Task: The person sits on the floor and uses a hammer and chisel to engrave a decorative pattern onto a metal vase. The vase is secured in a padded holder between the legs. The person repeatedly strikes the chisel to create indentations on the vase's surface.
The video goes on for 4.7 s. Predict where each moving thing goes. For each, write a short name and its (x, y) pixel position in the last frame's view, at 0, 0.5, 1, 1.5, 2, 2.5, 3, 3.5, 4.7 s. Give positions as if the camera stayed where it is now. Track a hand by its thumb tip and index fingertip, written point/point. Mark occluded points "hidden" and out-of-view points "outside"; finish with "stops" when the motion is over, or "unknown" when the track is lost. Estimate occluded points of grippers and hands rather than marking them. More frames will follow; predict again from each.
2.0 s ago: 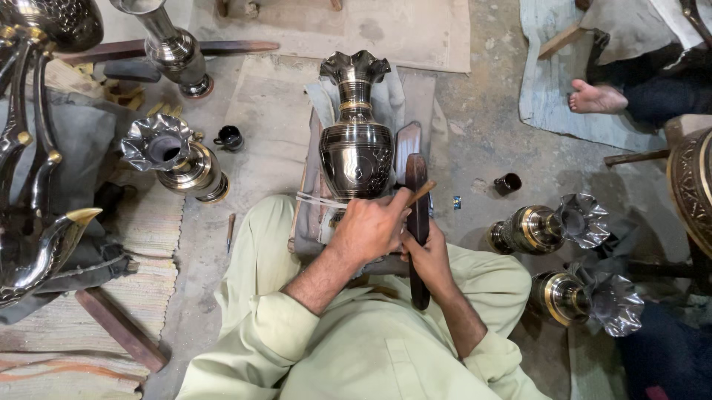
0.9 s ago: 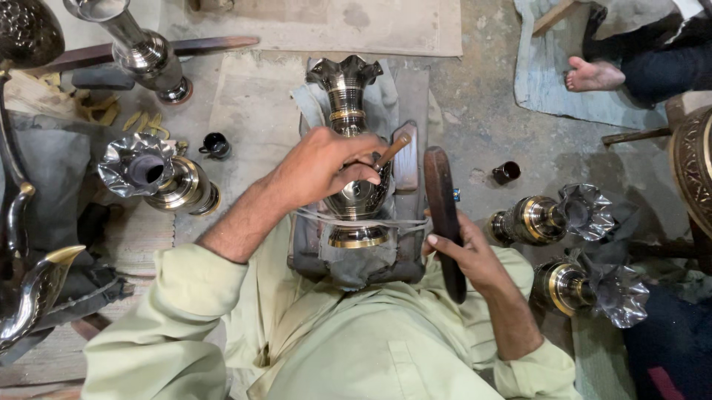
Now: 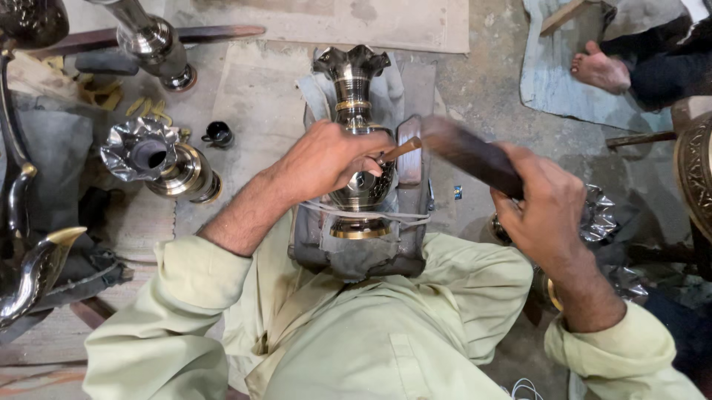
wooden-handled engraving chisel: (398, 151) (351, 137) (318, 144) (315, 147) (328, 149) (338, 134) (368, 133) (386, 139) (415, 158)
dark wooden mallet bar: (489, 167) (487, 90) (423, 69) (441, 62) (460, 68) (470, 56) (501, 107) (497, 135) (507, 187)
left hand: (374, 167)/(382, 152) (361, 157)/(347, 131) (344, 157)/(325, 158) (339, 157)/(320, 154) (350, 155)/(330, 156) (354, 152)/(336, 141) (371, 158)/(359, 135) (380, 164)/(377, 141) (392, 174)/(406, 154)
right hand: (496, 182)/(498, 146) (480, 116)/(453, 69) (412, 97)/(370, 57) (427, 88)/(384, 53) (435, 74)/(389, 57) (464, 81)/(439, 32) (506, 127)/(497, 85) (504, 159)/(502, 120) (480, 199)/(503, 180)

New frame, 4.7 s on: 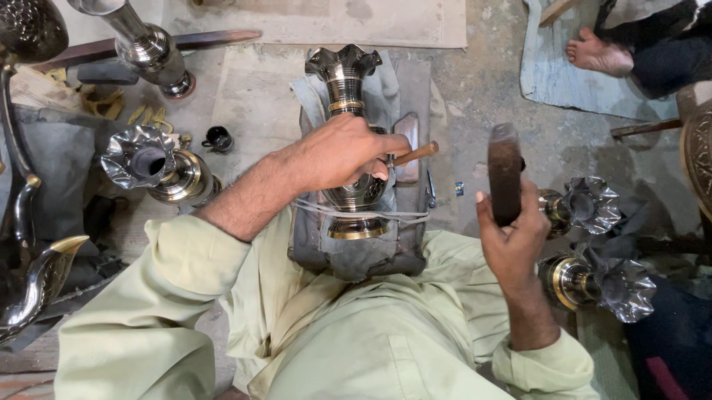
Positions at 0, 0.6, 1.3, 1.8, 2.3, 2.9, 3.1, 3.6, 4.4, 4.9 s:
wooden-handled engraving chisel: (409, 157) (400, 147) (329, 144) (352, 131) (351, 131) (361, 134) (371, 136) (386, 144) (404, 156) (408, 163)
dark wooden mallet bar: (506, 183) (505, 173) (449, 117) (498, 96) (493, 92) (500, 98) (501, 97) (501, 135) (499, 168) (491, 184)
left hand: (387, 174)/(401, 153) (389, 168)/(395, 146) (351, 157)/(330, 151) (361, 153)/(344, 135) (363, 150)/(345, 124) (361, 155)/(356, 126) (364, 157)/(363, 134) (381, 164)/(381, 140) (384, 176)/(396, 151) (389, 179)/(400, 161)
right hand: (479, 196)/(502, 176) (485, 192)/(504, 166) (440, 120)/(447, 90) (475, 114)/(448, 68) (482, 109)/(453, 61) (490, 121)/(471, 78) (492, 121)/(481, 73) (503, 159)/(504, 114) (489, 185)/(505, 158) (496, 204)/(503, 174)

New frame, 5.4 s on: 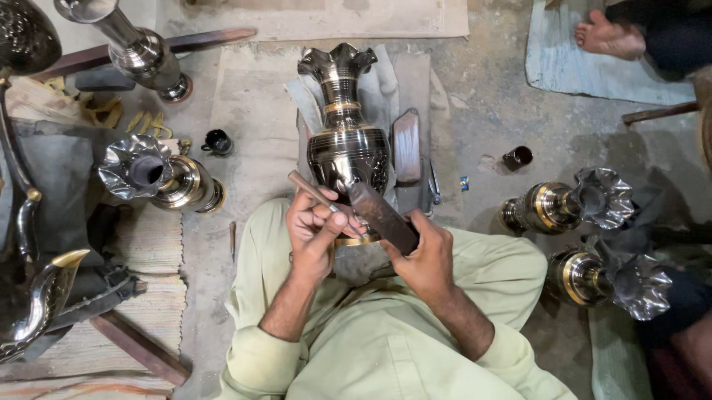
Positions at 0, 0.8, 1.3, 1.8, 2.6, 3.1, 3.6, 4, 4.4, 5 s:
wooden-handled engraving chisel: (318, 196) (329, 126) (397, 142) (393, 139) (345, 124) (327, 145) (295, 162) (323, 111) (404, 115) (421, 133)
dark wooden mallet bar: (387, 220) (427, 222) (454, 182) (480, 157) (482, 87) (465, 79) (433, 98) (446, 178) (468, 167) (485, 157)
left hand: (342, 212)/(335, 195) (345, 159)/(344, 131) (376, 169)/(386, 138) (379, 162)/(378, 140) (354, 148)/(335, 129) (341, 159)/(322, 152) (322, 165)/(303, 161) (350, 140)/(339, 115) (392, 146)/(399, 108) (396, 157)/(416, 125)
right hand: (382, 239)/(398, 225) (404, 231)/(407, 212) (438, 208)/(451, 186) (481, 175)/(492, 137) (472, 110)/(445, 62) (446, 99)/(406, 52) (440, 121)/(427, 76) (430, 183)/(423, 167) (451, 188)/(455, 169) (475, 185)/(494, 159)

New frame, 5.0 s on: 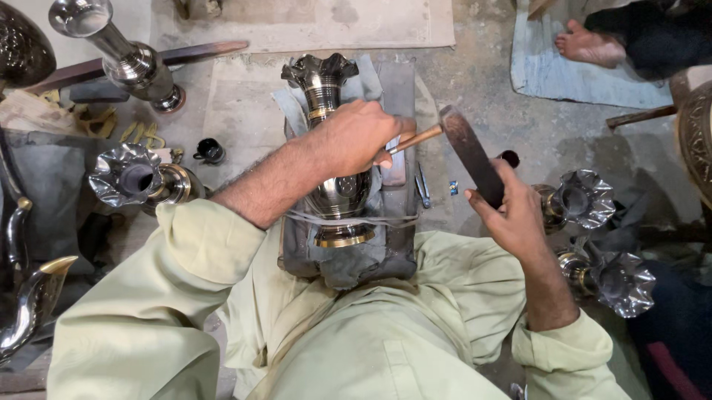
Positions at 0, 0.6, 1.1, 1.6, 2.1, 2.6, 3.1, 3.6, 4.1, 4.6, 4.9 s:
wooden-handled engraving chisel: (412, 141) (407, 128) (408, 128) (388, 118) (367, 125) (389, 126) (409, 144) (394, 120) (379, 126) (358, 129) (387, 128)
dark wooden mallet bar: (476, 162) (483, 163) (491, 143) (499, 89) (478, 83) (498, 110) (485, 156) (517, 124) (481, 113) (521, 48) (482, 116)
left hand: (388, 166)/(406, 134) (391, 155)/(408, 115) (389, 154)/(395, 126) (367, 145)/(376, 107) (368, 150)/(354, 128) (381, 153)/(383, 121) (384, 164)/(401, 140) (380, 149)/(388, 111) (367, 151)/(365, 119) (361, 153)/(348, 129) (371, 155)/(381, 120)
right hand: (467, 190)/(486, 164) (475, 192)/(490, 170) (484, 171)/(501, 141) (483, 124)/(499, 89) (478, 117)/(477, 75) (502, 141)/(506, 100) (480, 177)/(496, 155) (487, 159)/(505, 137) (492, 128)/(498, 90) (483, 82)/(513, 47) (496, 138)/(495, 101)

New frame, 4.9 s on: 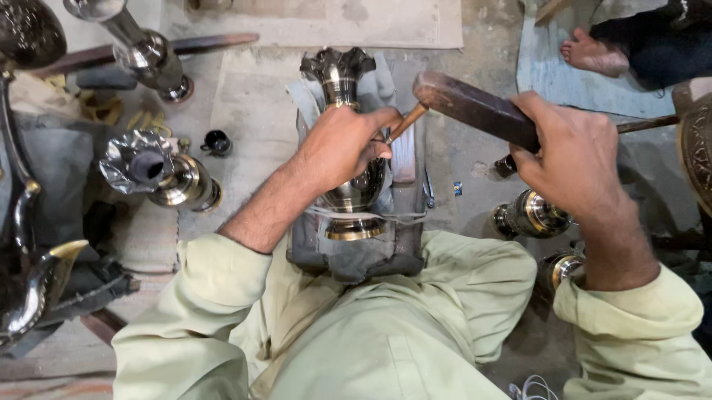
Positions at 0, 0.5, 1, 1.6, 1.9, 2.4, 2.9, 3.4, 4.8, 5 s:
wooden-handled engraving chisel: (404, 124) (416, 145) (398, 117) (382, 124) (348, 131) (340, 121) (393, 127) (395, 136) (379, 134) (356, 125)
dark wooden mallet bar: (498, 118) (522, 142) (490, 158) (514, 109) (472, 77) (489, 98) (488, 115) (527, 106) (486, 110) (484, 95)
left hand: (386, 151)/(399, 116) (395, 167)/(414, 140) (390, 147)/(396, 114) (373, 149)/(368, 129) (360, 149)/(340, 132) (355, 140)/(341, 127) (380, 153)/(383, 128) (383, 161)/(389, 132) (370, 159)/(368, 134) (362, 151)/(351, 128)
right hand: (510, 140)/(512, 104) (493, 175)/(513, 156) (491, 181)/(504, 158) (502, 119)/(503, 85) (466, 94)/(454, 54) (487, 117)/(475, 83) (505, 135)/(505, 103) (500, 145)/(518, 118) (498, 139)/(498, 103) (486, 117)/(476, 79)

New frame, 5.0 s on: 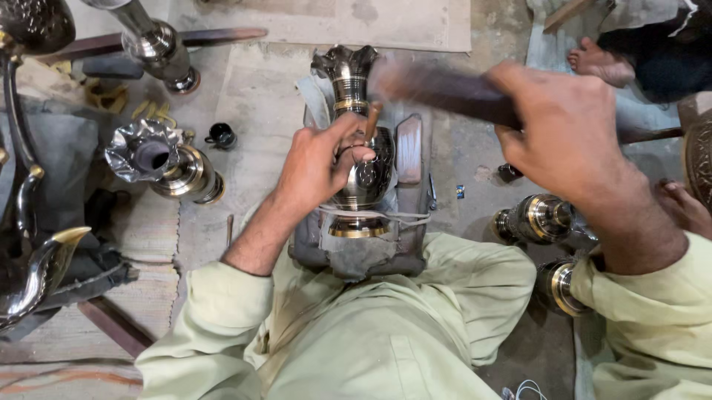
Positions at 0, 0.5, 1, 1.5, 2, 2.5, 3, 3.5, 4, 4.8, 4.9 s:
wooden-handled engraving chisel: (370, 126) (329, 154) (303, 134) (366, 138) (394, 147) (363, 132) (338, 145) (323, 162) (339, 162) (386, 151) (389, 158)
dark wooden mallet bar: (501, 102) (447, 81) (457, 98) (487, 107) (495, 149) (498, 120) (490, 91) (456, 90) (478, 99) (503, 142) (495, 158)
left hand: (374, 151)/(366, 128) (350, 160)/(330, 162) (333, 148)/(319, 140) (365, 161)/(364, 134) (377, 168)/(388, 143) (359, 159)/(363, 126) (353, 160)/(340, 141) (343, 164)/(327, 159) (349, 169)/(340, 152) (373, 171)/(378, 147) (366, 175)/(386, 152)
right hand: (501, 125)/(494, 86) (442, 100)/(408, 64) (456, 116)/(431, 76) (499, 133)/(495, 95) (504, 170)/(507, 133) (496, 141)/(507, 108) (466, 103)/(431, 69) (416, 107)/(378, 87) (452, 112)/(416, 84) (508, 170)/(514, 132) (505, 178)/(507, 139)

